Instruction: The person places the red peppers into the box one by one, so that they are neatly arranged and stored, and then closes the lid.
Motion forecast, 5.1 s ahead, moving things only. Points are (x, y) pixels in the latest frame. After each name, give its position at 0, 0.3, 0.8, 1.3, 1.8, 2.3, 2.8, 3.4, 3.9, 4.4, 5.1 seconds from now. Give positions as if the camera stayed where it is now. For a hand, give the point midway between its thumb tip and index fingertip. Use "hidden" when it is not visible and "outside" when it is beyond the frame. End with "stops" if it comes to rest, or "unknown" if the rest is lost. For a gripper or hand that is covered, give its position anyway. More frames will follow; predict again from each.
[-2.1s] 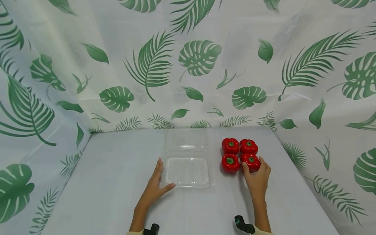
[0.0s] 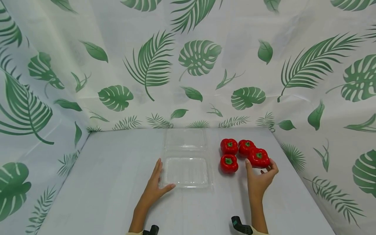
red bell pepper: (258, 158) (247, 152) (221, 149) (204, 155) (191, 160) (184, 162) (179, 162) (177, 159) stops
right hand: (264, 158) (253, 154) (228, 151) (211, 153) (196, 158) (189, 160) (184, 159) (182, 158) stops

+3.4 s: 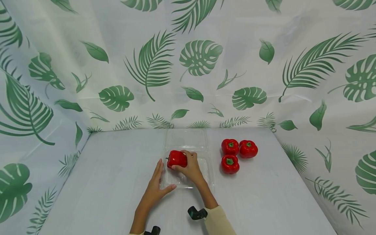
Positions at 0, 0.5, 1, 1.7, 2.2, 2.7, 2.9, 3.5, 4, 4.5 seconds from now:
right hand: (183, 158) (182, 158) (183, 157) (183, 157) (184, 157) (189, 155) (192, 154) (215, 144) (235, 150) (236, 159)

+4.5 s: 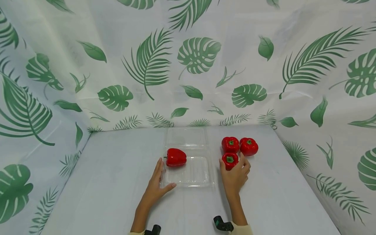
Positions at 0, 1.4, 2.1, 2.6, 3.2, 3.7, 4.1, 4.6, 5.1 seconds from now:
red bell pepper: (231, 161) (231, 162) (228, 156) (222, 154) (212, 154) (204, 156) (200, 157) stops
right hand: (236, 157) (236, 162) (231, 156) (227, 156) (218, 153) (210, 155) (206, 156) (204, 157) (203, 158)

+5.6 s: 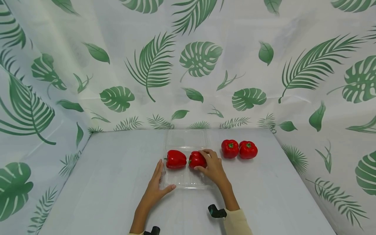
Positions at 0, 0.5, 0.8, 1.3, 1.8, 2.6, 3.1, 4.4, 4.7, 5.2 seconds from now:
right hand: (203, 159) (203, 160) (203, 160) (204, 160) (203, 160) (226, 149) (256, 150) (256, 149) (258, 150) (260, 149)

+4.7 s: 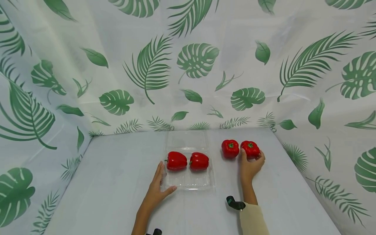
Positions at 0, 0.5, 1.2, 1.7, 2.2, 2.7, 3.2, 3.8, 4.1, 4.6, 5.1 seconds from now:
red bell pepper: (250, 149) (254, 149) (238, 148) (227, 152) (214, 157) (202, 160) (191, 166) (182, 172) (179, 174) (177, 175) (177, 176)
right hand: (258, 149) (259, 148) (245, 146) (234, 149) (222, 154) (212, 156) (197, 165) (188, 172) (185, 173) stops

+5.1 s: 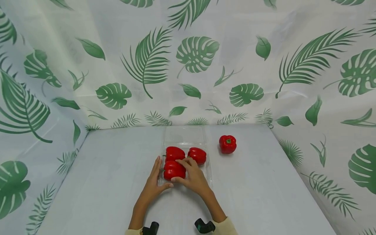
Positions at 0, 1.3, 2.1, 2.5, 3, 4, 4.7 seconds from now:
right hand: (181, 169) (180, 170) (181, 170) (181, 170) (181, 170) (187, 165) (225, 146)

